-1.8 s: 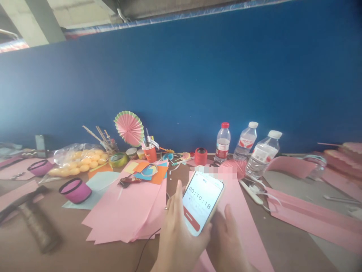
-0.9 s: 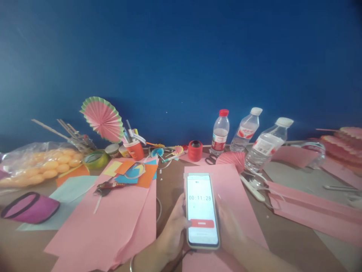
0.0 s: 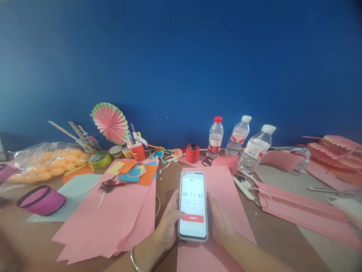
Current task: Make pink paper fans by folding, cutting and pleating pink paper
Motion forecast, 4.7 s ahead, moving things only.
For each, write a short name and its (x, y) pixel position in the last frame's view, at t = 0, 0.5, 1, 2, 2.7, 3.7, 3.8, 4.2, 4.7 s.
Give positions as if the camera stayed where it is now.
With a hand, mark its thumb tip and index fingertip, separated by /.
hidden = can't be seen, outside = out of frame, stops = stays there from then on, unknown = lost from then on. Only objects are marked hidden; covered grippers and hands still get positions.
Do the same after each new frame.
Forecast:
smartphone: (193, 206) (134, 198) (132, 201) (130, 206) stops
pink paper sheet: (218, 212) (218, 212) (212, 219) (212, 216) (205, 215) (194, 207) (194, 206) (193, 206) (194, 210)
left hand: (187, 216)/(189, 192) (131, 192)/(135, 183) unknown
right hand: (210, 190)/(195, 189) (263, 268)/(241, 228) outside/(238, 241) (260, 266)/(241, 229) (238, 237)/(233, 232) (193, 213)/(195, 199) (193, 212)/(194, 198) (196, 219)/(189, 201) (191, 232)/(188, 202)

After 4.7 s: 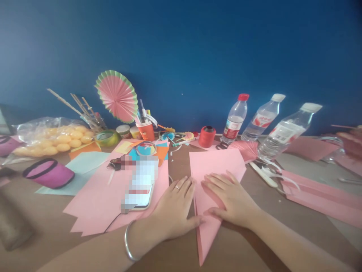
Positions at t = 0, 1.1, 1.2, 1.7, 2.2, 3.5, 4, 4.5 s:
left hand: (204, 220)/(195, 183) (212, 248)/(209, 202) (212, 250)/(208, 202) outside/(209, 201) (207, 235)/(203, 191) (183, 193)/(193, 188) (179, 193)/(193, 188) (179, 194)/(193, 188)
right hand: (207, 213)/(202, 184) (205, 205)/(201, 181) (205, 204)/(201, 181) (205, 205)/(201, 181) (204, 209)/(201, 181) stops

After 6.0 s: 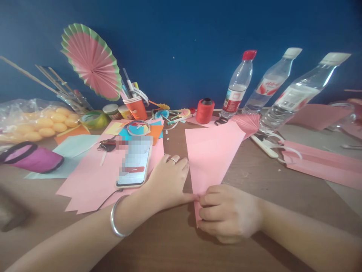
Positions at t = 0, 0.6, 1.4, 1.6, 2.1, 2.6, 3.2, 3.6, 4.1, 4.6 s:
left hand: (201, 194)/(189, 168) (199, 194)/(188, 169) (197, 186)/(188, 165) (191, 177)/(190, 160) (191, 180)/(191, 161) (191, 180)/(190, 160) (193, 184)/(190, 160) (190, 182)/(190, 162) (199, 190)/(190, 159) (199, 203)/(189, 159)
right hand: (211, 237)/(199, 227) (216, 232)/(196, 223) (201, 185)/(197, 164) (200, 186)/(196, 165) (195, 223)/(190, 176) (197, 226)/(190, 176) (196, 226)/(189, 174) (197, 237)/(188, 180) (198, 207)/(194, 173) (198, 205)/(193, 173)

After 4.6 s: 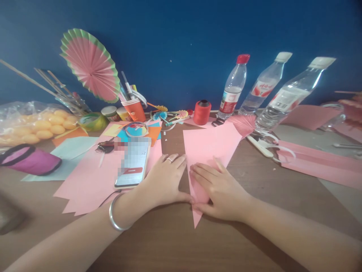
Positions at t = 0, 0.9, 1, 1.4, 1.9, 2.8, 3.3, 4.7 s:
right hand: (195, 205)/(190, 173) (195, 223)/(185, 183) (193, 228)/(184, 182) (197, 201)/(192, 171) (195, 201)/(192, 170) (196, 200)/(191, 168) (204, 232)/(199, 227) (195, 186)/(190, 166)

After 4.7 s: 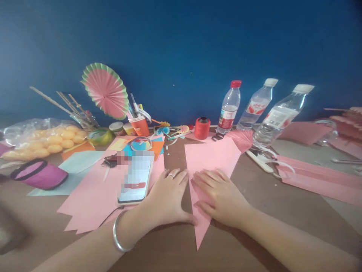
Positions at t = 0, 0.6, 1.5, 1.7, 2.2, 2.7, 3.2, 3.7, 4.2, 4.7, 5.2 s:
left hand: (198, 225)/(191, 176) (198, 227)/(191, 173) (198, 227)/(191, 173) (197, 227)/(189, 173) (197, 226)/(188, 171) (197, 227)/(189, 172) (196, 225)/(187, 171) (196, 226)/(188, 171) (199, 206)/(190, 174) (197, 211)/(190, 169) (195, 207)/(191, 164)

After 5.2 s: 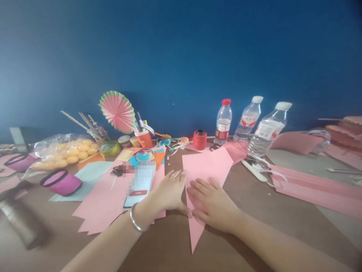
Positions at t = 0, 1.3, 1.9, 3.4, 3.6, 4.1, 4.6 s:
pink paper sheet: (203, 189) (203, 188) (199, 194) (210, 182) (210, 182) (209, 184) (208, 188)
left hand: (192, 214)/(189, 173) (194, 216)/(192, 176) (179, 224)/(185, 182) (205, 261)/(205, 210) (184, 241)/(201, 221) (160, 251)/(167, 258) (187, 187)/(188, 181)
right hand: (194, 212)/(188, 190) (208, 202)/(207, 168) (217, 190)/(221, 159) (205, 199)/(204, 175) (204, 201)/(204, 176) (205, 203)/(203, 178) (206, 205)/(199, 180)

